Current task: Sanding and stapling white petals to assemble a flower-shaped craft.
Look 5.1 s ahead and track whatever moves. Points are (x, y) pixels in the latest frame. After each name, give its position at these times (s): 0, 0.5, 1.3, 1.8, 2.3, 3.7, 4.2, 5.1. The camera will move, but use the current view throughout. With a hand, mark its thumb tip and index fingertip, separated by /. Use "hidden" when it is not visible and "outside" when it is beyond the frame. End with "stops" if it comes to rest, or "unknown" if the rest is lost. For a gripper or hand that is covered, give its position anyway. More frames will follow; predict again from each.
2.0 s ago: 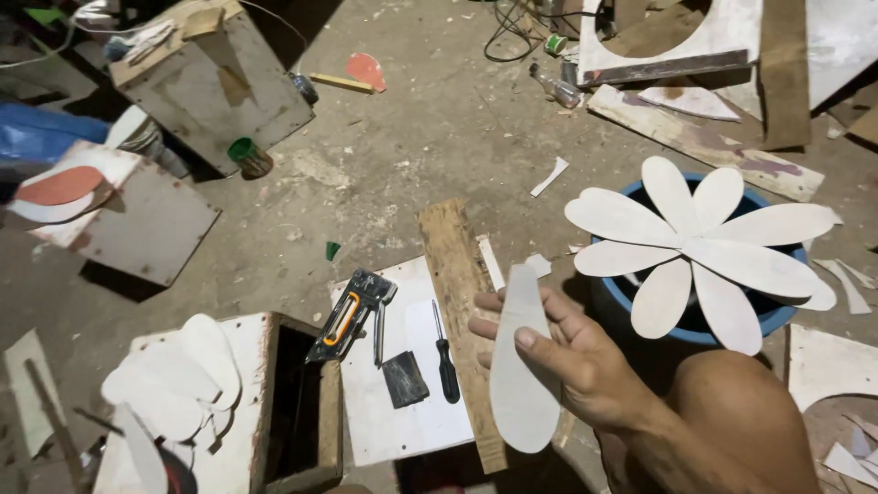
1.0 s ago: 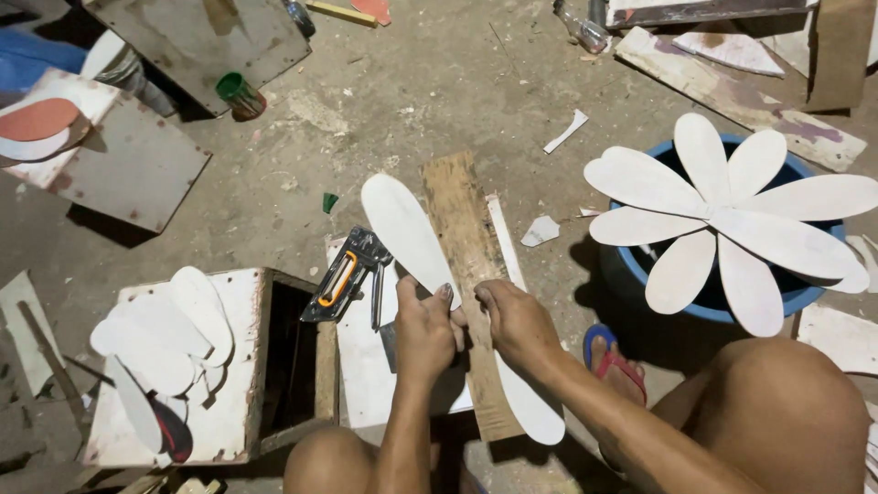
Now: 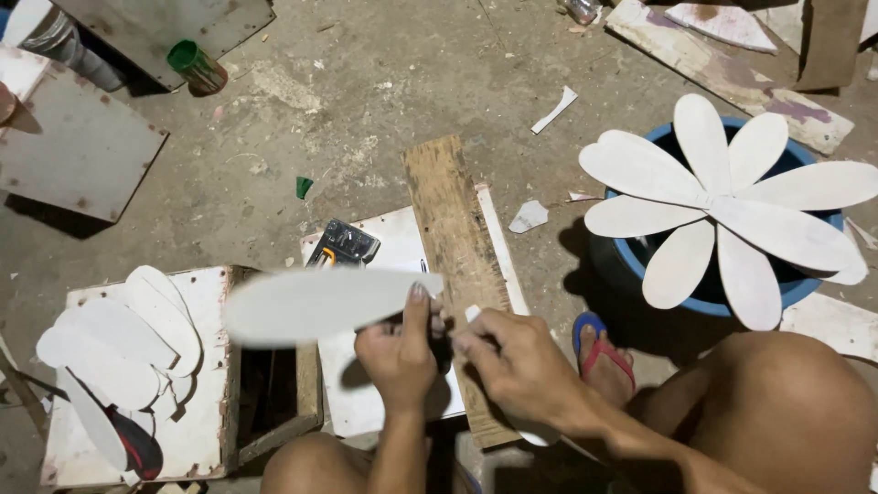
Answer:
white petal cutout: (510, 391) (490, 367) (491, 372) (500, 384) stops
white petal cutout: (327, 305) (435, 229) (451, 235) (452, 242) (450, 242) (448, 246) (450, 237) (450, 237)
left hand: (420, 296)/(431, 303) (455, 287)/(437, 272) (468, 287)/(453, 277) (439, 288)/(430, 277) (454, 337)/(444, 316) (521, 382)/(481, 343) (553, 436)/(510, 388) (550, 440)/(510, 388)
right hand: (471, 325)/(473, 346) (479, 371)/(485, 319) (479, 363)/(485, 316) (503, 300)/(496, 276) (479, 290)/(480, 264) (470, 306)/(465, 288) (472, 293)/(465, 284) (469, 296)/(466, 285)

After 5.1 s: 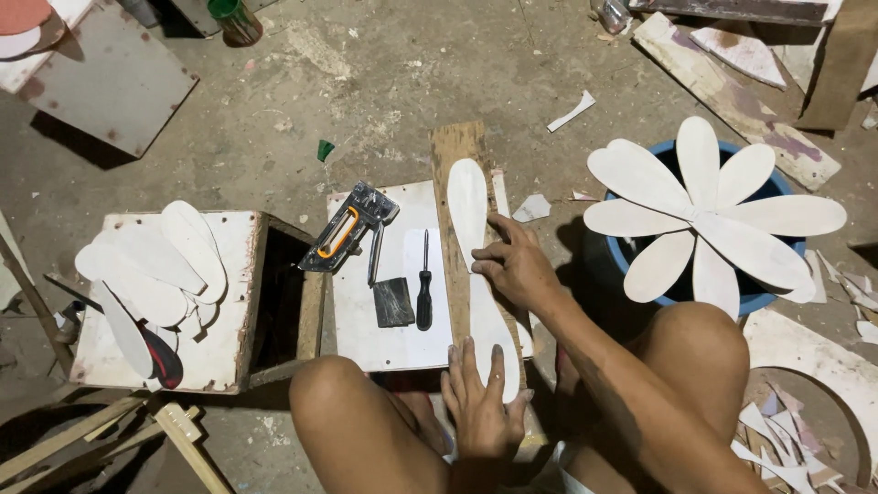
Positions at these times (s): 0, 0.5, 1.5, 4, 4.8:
white petal cutout: (468, 213) (468, 213) (441, 197) (285, 434) (404, 321)
left hand: (528, 395)/(500, 348) (519, 396)/(499, 344) (436, 277)/(420, 257) unknown
right hand: (476, 266)/(475, 256) (474, 258)/(475, 251) (461, 242)/(474, 232) (350, 404)/(337, 349) (293, 477)/(336, 456)

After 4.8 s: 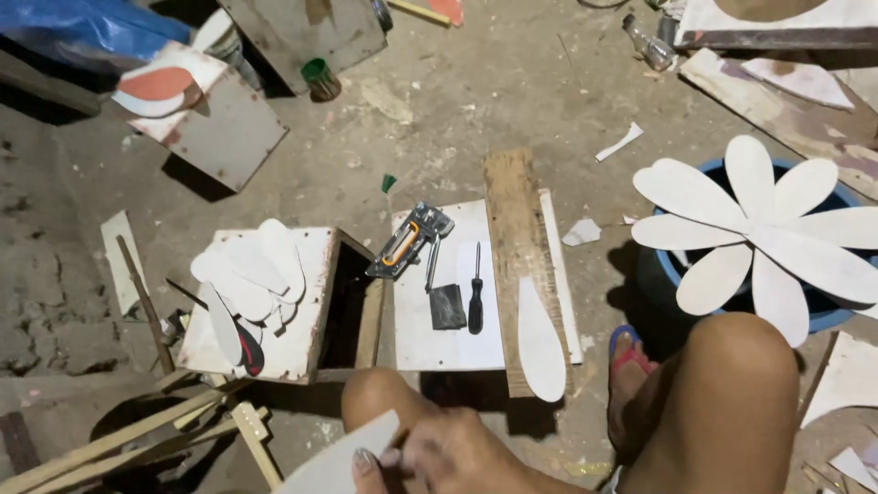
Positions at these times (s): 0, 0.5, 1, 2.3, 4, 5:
white petal cutout: (477, 298) (523, 260) (588, 255) (433, 266) (528, 216) (519, 202)
dark sandpaper square: (447, 307) (447, 307) (442, 327) (469, 343) (432, 312) (432, 312)
right hand: (378, 431)/(413, 419) (515, 341)/(499, 342) (554, 293)/(556, 299) (512, 392)/(524, 415) (536, 261)/(522, 239) (528, 250)/(513, 217)

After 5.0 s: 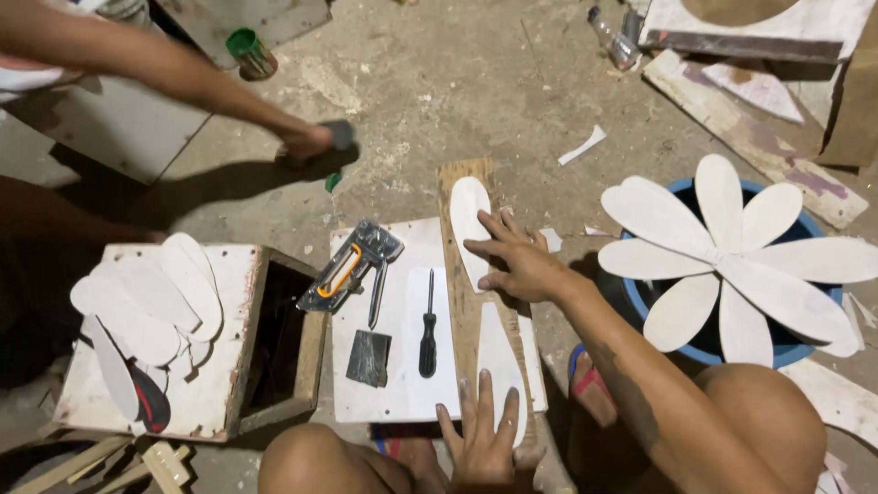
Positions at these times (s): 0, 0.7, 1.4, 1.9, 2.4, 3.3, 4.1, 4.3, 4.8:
left hand: (543, 446)/(513, 391) (528, 422)/(505, 388) (529, 421)/(503, 381) (476, 330)/(463, 308) (537, 432)/(510, 390) (526, 430)/(473, 393) (524, 427)/(475, 402) stops

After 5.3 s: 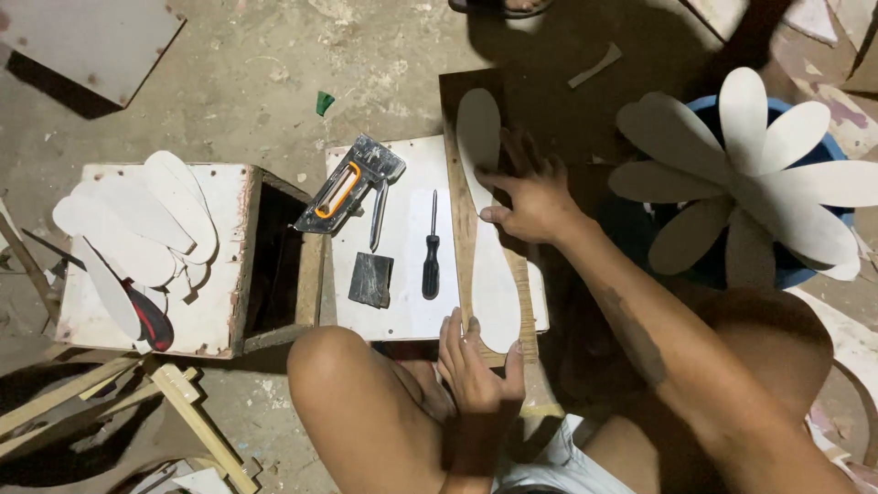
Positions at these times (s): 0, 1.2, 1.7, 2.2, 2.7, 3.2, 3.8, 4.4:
right hand: (486, 217)/(479, 180) (484, 219)/(469, 175) (488, 214)/(470, 177) (487, 212)/(476, 183) (486, 212)/(475, 184) (488, 218)/(480, 196) (486, 227)/(478, 192) (490, 242)/(478, 192)

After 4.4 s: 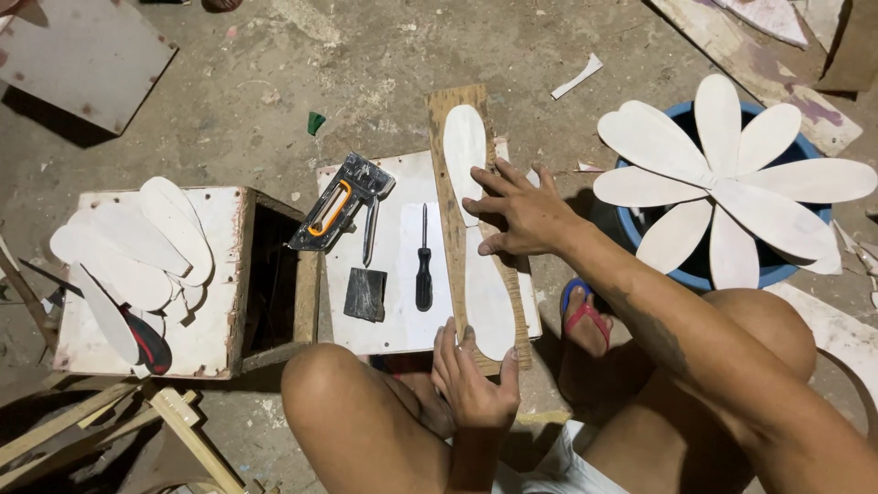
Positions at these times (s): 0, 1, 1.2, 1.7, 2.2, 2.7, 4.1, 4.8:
left hand: (513, 353)/(473, 331) (512, 361)/(467, 328) (513, 361)/(469, 328) (512, 361)/(469, 329) (512, 359)/(469, 328) (512, 359)/(470, 330) (447, 178)/(444, 166) (432, 267)/(424, 248)

